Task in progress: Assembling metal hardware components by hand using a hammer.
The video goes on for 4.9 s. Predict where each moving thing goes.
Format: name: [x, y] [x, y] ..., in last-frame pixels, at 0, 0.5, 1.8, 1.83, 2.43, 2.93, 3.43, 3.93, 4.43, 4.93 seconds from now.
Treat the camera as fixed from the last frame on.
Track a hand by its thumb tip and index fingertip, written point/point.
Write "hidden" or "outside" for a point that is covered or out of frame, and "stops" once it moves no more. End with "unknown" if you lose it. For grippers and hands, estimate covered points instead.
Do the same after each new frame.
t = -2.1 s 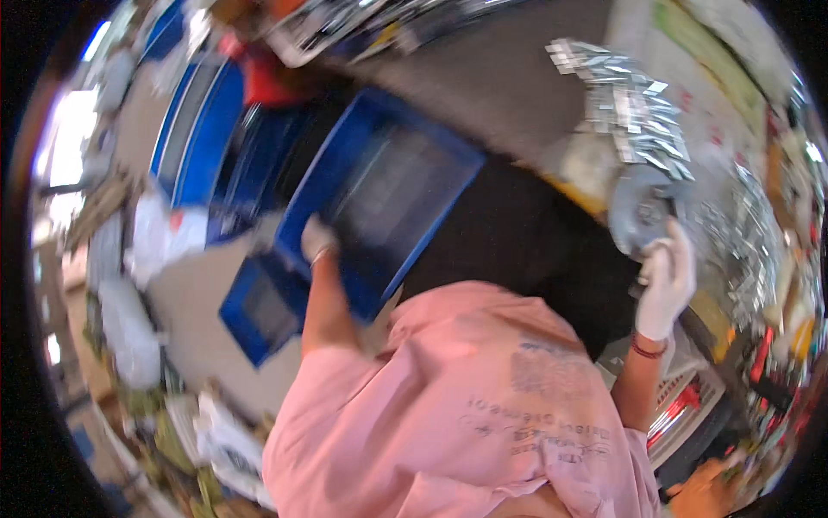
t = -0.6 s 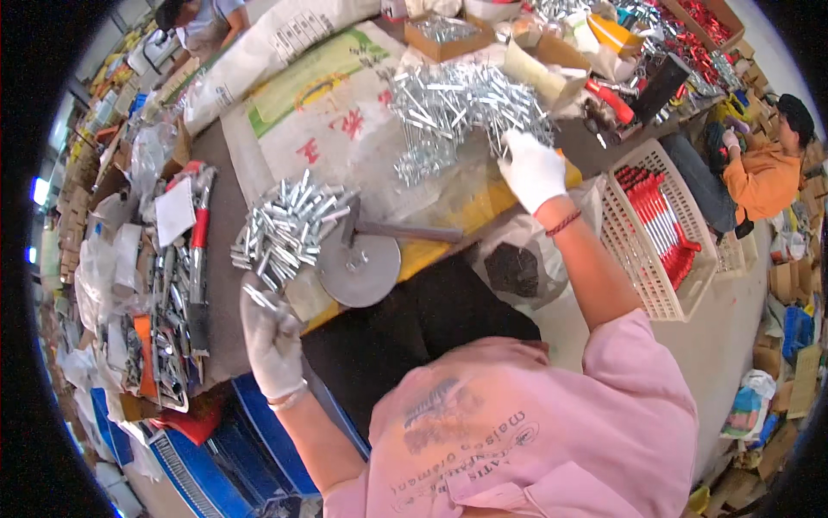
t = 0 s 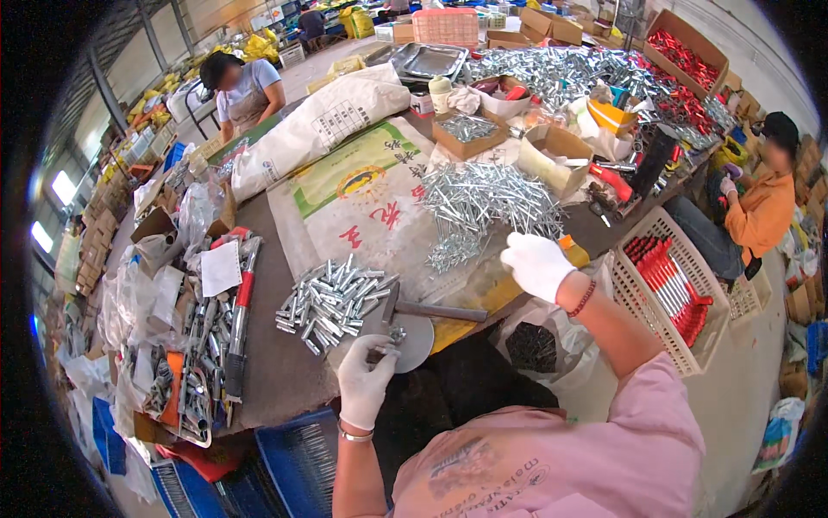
hammer with dark handle: [420, 308] [420, 308] [420, 308] [420, 308] [420, 308] [420, 308] [420, 308] [410, 338] [404, 319] [406, 315]
silver metal socket sleeve: [387, 344] [385, 353] [390, 363] stops
thin silver metal rod: hidden [420, 334] [416, 346] [416, 345] [418, 342] [415, 344] [413, 346] [410, 348] [418, 348] [420, 384]
left hand: [391, 356]/[383, 340] [386, 360]/[382, 356] [391, 367]/[387, 363] [392, 367]/[387, 363] [392, 367]/[388, 362] [394, 368]/[388, 363] [393, 367]/[388, 362] [393, 369]/[387, 362] [392, 370]/[388, 363] [394, 381]/[375, 359]
right hand: [512, 265]/[512, 267] [443, 329]/[436, 330] [437, 285]/[435, 284] [442, 276]/[440, 275] [428, 296]/[429, 293] [402, 353]/[403, 351] [411, 349]/[401, 337] [455, 344]/[420, 336] [438, 338]/[427, 324] [433, 398]/[427, 394]

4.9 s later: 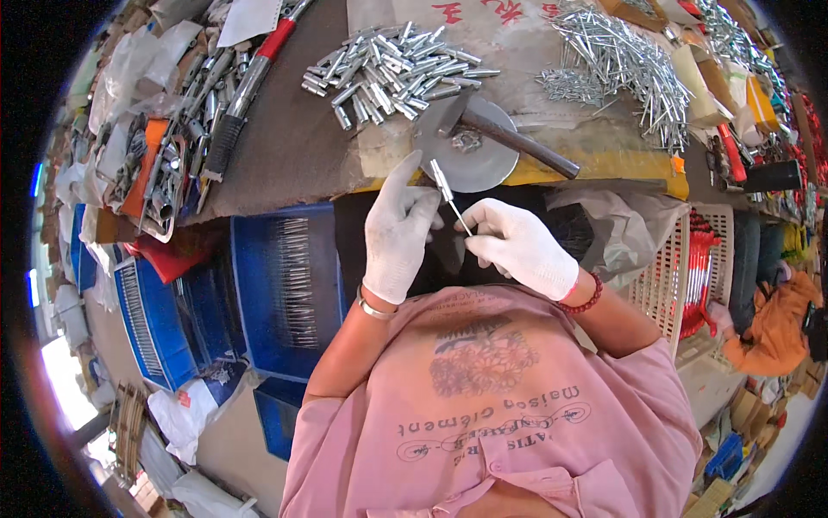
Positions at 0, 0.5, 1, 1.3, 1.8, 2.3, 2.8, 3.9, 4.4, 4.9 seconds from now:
silver metal socket sleeve: [440, 179] [331, 224] hidden hidden hidden hidden hidden hidden hidden hidden
thin silver metal rod: [461, 219] [369, 258] hidden hidden hidden hidden hidden hidden hidden hidden
silver metal socket sleeve: hidden hidden hidden hidden hidden hidden [334, 131] [442, 165] [453, 170] [453, 171]
thin silver metal rod: hidden hidden hidden hidden hidden hidden hidden [469, 165] [465, 171] [494, 168]
left hand: [428, 201]/[414, 165] [342, 242]/[326, 219] [289, 332]/[289, 332] [291, 334]/[290, 333] [270, 339]/[273, 341] [310, 163]/[296, 151] [329, 142]/[315, 113] [441, 170]/[440, 159] [445, 175]/[446, 165] [447, 178]/[445, 169]
right hand: [470, 245]/[463, 235] [508, 188]/[492, 148] [534, 147]/[518, 122] [540, 150]/[524, 125] [533, 147]/[516, 124] [516, 169]/[499, 151] [550, 164]/[545, 152] [491, 165]/[489, 165] [478, 167]/[478, 168] [567, 100]/[564, 99]

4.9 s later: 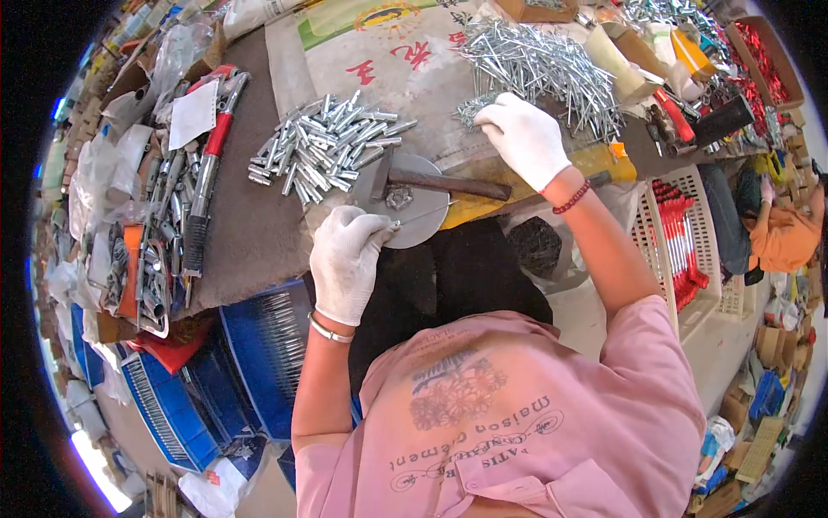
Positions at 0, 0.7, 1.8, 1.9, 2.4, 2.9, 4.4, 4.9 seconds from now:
hammer with dark handle: [427, 181] [427, 181] [421, 173] [432, 161] [414, 207] [433, 168] stops
thin silver metal rod: [427, 214] [427, 214] [425, 211] [426, 211] [412, 218] [419, 244] hidden hidden
left hand: [388, 234]/[383, 227] [389, 235]/[383, 229] [385, 233]/[384, 225] [385, 234]/[383, 225] [387, 235]/[384, 225] [382, 242]/[377, 227] [299, 403]/[298, 404] [264, 413]/[266, 413]
right hand: [487, 124]/[484, 124] [467, 138]/[473, 130] [453, 184]/[436, 163] [469, 181]/[446, 152] [465, 232]/[432, 205] [442, 258]/[442, 246] [467, 183]/[454, 156] [459, 179]/[445, 161]

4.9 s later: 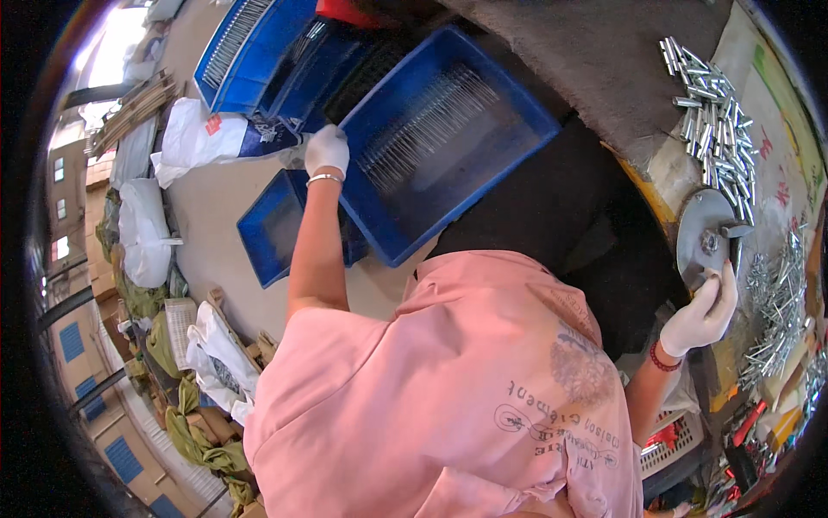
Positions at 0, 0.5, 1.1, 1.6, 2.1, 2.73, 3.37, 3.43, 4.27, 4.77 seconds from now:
silver metal socket sleeve: hidden hidden [655, 147] [678, 233] [681, 237] [674, 237] stops
thin silver metal rod: hidden hidden hidden [755, 318] [685, 263] [684, 259] [690, 271] stops
left hand: [338, 133]/[337, 135] [627, 112]/[628, 84] [645, 142]/[645, 129] [673, 226]/[675, 219] [675, 242]/[684, 235] [667, 233]/[674, 229] [664, 241]/[674, 238] [664, 241]/[675, 239] [661, 234]/[673, 234] [661, 232]/[673, 234]
right hand: [717, 280]/[728, 263] [697, 275]/[706, 265] [740, 324]/[744, 320] [749, 314]/[751, 311] [690, 290]/[692, 284] [689, 284]/[690, 280] [741, 284]/[741, 282] [739, 279]/[737, 278] [685, 258]/[690, 255] [705, 277]/[729, 258]

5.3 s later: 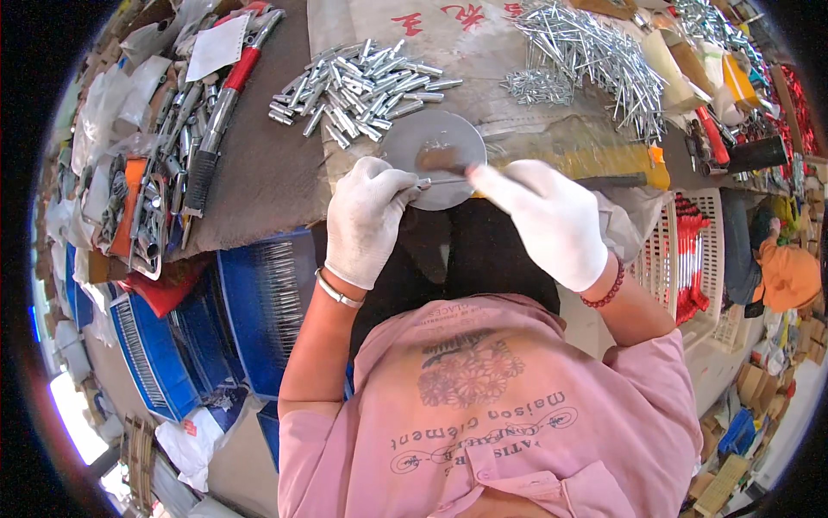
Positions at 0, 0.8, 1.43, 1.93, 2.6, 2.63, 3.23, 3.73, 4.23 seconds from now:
hammer with dark handle: [459, 166] [455, 137] [476, 133] stops
silver metal socket sleeve: [420, 183] [414, 192] [418, 193] [316, 229] hidden hidden hidden hidden hidden
thin silver metal rod: [450, 180] [456, 190] [440, 232] [358, 264] hidden hidden hidden hidden hidden
left hand: [415, 192]/[412, 184] [407, 195]/[407, 185] [409, 219]/[395, 184] [329, 249]/[308, 227] [284, 254]/[275, 255] [284, 251]/[274, 253] [246, 263]/[246, 264] [291, 87]/[289, 82] [315, 118]/[313, 117]
right hand: [513, 193]/[477, 170] [495, 168]/[473, 138] [452, 262]/[441, 251] [485, 165]/[468, 127] [523, 138]/[501, 125] [522, 138]/[500, 126] [513, 151]/[492, 140] [481, 159]/[459, 150] [480, 160]/[458, 152]

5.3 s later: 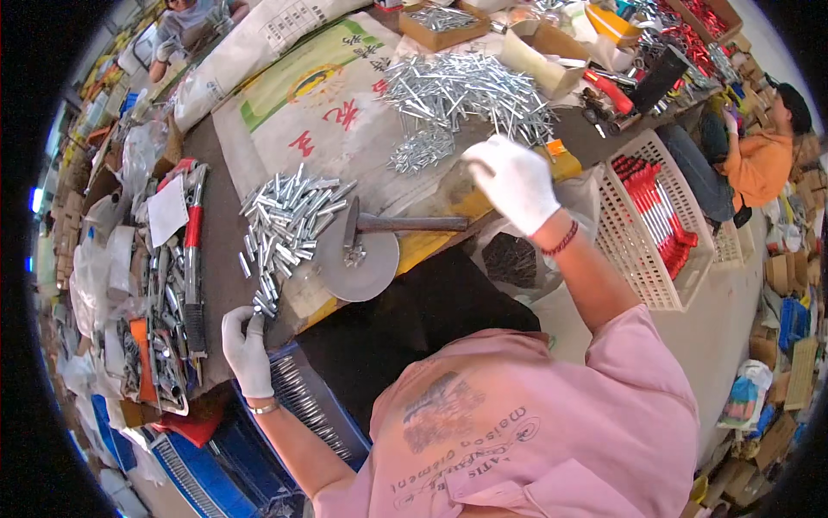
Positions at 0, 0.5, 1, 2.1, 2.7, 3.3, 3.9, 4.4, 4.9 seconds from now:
hammer with dark handle: [392, 223] [392, 223] [392, 223] [392, 223] [392, 223] [392, 223] [379, 218] [378, 278] [375, 250]
silver metal socket sleeve: [256, 319] [319, 287] [355, 282] [357, 288] [358, 285] stops
thin silver metal rod: hidden [467, 161] [375, 269] [386, 266] [387, 263] [388, 263] [389, 262] [393, 261] [388, 266]
left hand: [254, 318]/[252, 317] [315, 284]/[314, 273] [350, 291]/[346, 282] [357, 294]/[351, 289] stops
right hand: [479, 168]/[471, 162] [478, 159]/[471, 156] [398, 261]/[395, 262] [409, 217]/[405, 213] [420, 181]/[425, 172] [370, 278]/[370, 277] [407, 227]/[389, 212] [416, 280]/[384, 273] [412, 268]/[375, 247]

